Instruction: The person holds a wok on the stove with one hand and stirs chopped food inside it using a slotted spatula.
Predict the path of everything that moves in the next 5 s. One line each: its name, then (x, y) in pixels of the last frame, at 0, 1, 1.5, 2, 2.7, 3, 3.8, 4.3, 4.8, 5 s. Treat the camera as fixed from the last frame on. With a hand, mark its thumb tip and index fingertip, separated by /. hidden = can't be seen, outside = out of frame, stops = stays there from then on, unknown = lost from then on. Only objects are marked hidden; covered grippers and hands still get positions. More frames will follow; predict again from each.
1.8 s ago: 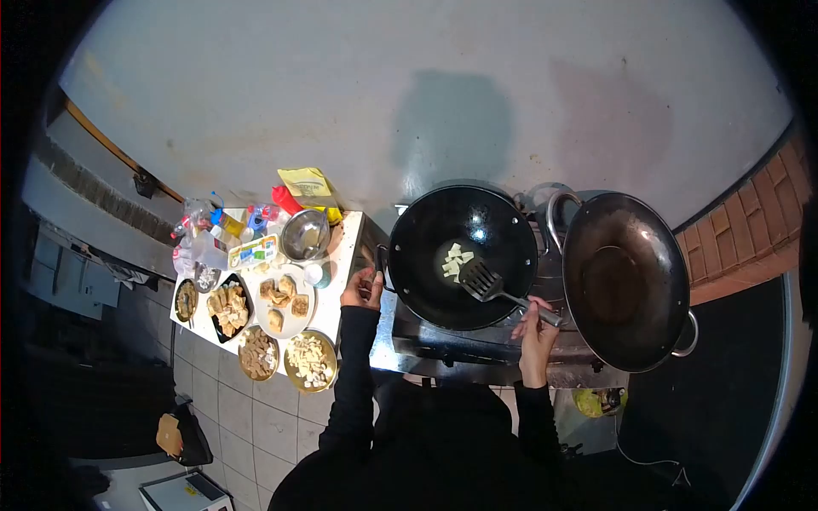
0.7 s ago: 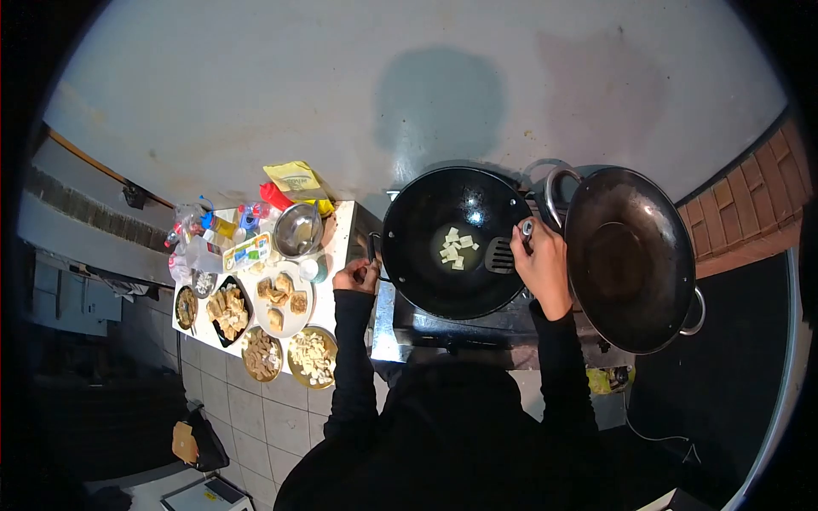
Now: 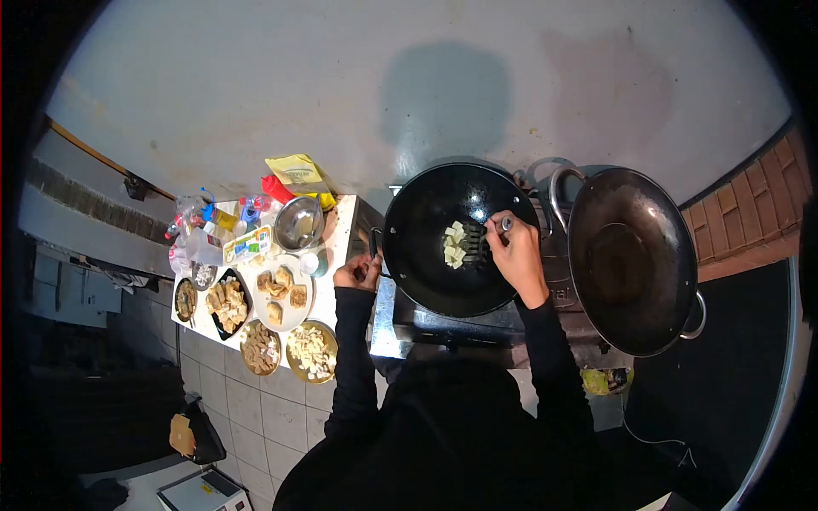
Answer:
slotted spatula: (483, 239) (490, 225) (509, 228) (497, 234) (500, 235) (490, 239) (500, 241) (503, 242) (490, 244) (490, 248)
right hand: (491, 220)/(496, 221) (500, 207)/(505, 211) (519, 206)/(523, 210) (502, 217)/(506, 216) (507, 216)/(509, 216) (498, 216)/(501, 216) (513, 221)/(514, 222) (511, 229)/(515, 231) (500, 229)/(504, 229) (500, 232)/(503, 231)

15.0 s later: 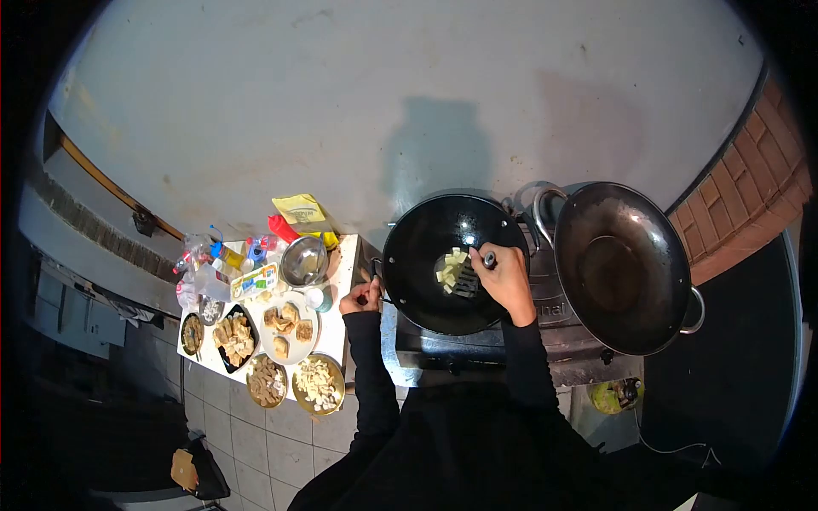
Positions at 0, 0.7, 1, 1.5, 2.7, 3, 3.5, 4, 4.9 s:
slotted spatula: (473, 276) (483, 281) (473, 275) (463, 264) (486, 271) (475, 253) (478, 252) (483, 258) (477, 252)
chopped pale food pieces: (451, 268) (444, 270) (444, 267) (437, 266) (443, 267) (437, 272) (432, 262) stops
right hand: (472, 248)/(485, 259) (483, 248)/(496, 264) (477, 247)/(485, 264) (466, 236)/(478, 250) (490, 243)/(499, 259) (479, 223)/(491, 239) (485, 223)/(493, 242) (494, 229)/(500, 248) (485, 225)/(493, 242)

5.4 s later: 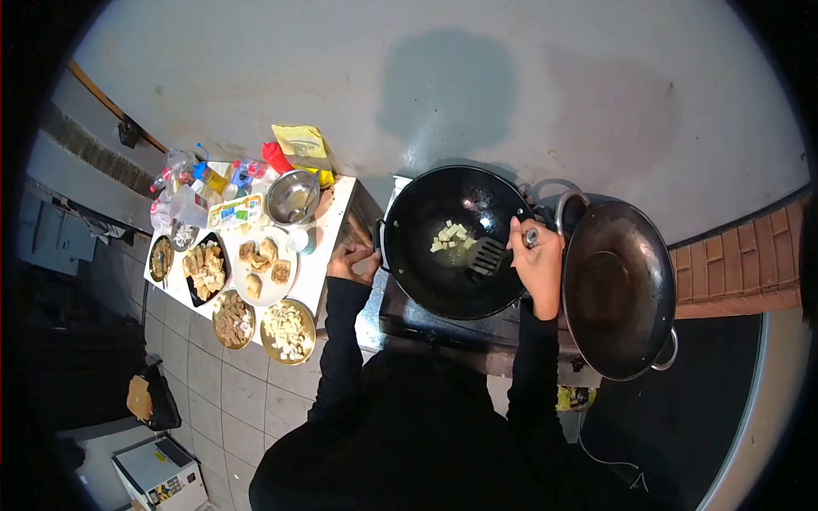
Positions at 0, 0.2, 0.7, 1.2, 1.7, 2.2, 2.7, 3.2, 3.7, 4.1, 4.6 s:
slotted spatula: (498, 250) (482, 240) (488, 247) (497, 259) (488, 250) (492, 252) (505, 249) (512, 249) (508, 258) (501, 261) (499, 262)
chopped pale food pieces: (451, 238) (452, 245) (444, 240) (453, 242) (454, 247) (454, 247) (456, 245) (465, 249) stops
left hand: (377, 253)/(370, 247) (378, 251)/(372, 245) (376, 253)/(369, 246) (378, 254)/(372, 246) (375, 248)/(367, 239) (376, 240)/(372, 224) (371, 242)/(375, 220) (376, 241)/(372, 223) (376, 239)/(371, 223) (380, 235)/(370, 223) (377, 229)/(368, 230)
right hand: (512, 219)/(517, 240) (506, 215)/(507, 236) (505, 222)/(513, 242) (509, 227)/(514, 247) (502, 223)/(506, 245) (512, 226)/(517, 247) (519, 228)/(528, 247) (523, 230)/(528, 245) (523, 232)/(529, 251) (515, 239)/(520, 257) (515, 240)/(521, 256)

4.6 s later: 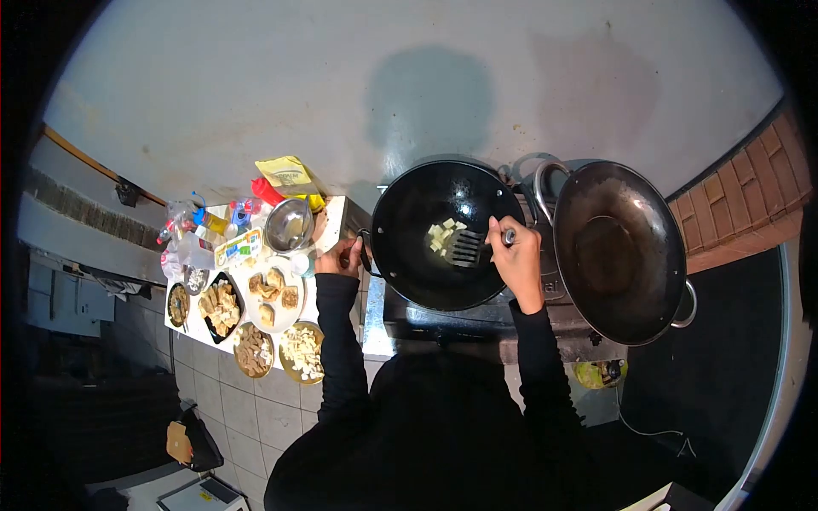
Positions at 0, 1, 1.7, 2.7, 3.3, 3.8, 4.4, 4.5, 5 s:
slotted spatula: (479, 245) (486, 247) (486, 244) (490, 245) (487, 243) (489, 242) (490, 232) (485, 232) (474, 236)
left hand: (360, 237)/(354, 240) (351, 238)/(359, 238) (329, 222)/(354, 232) (353, 212)/(347, 211) (352, 202)/(346, 200) (355, 195)/(349, 191) stops

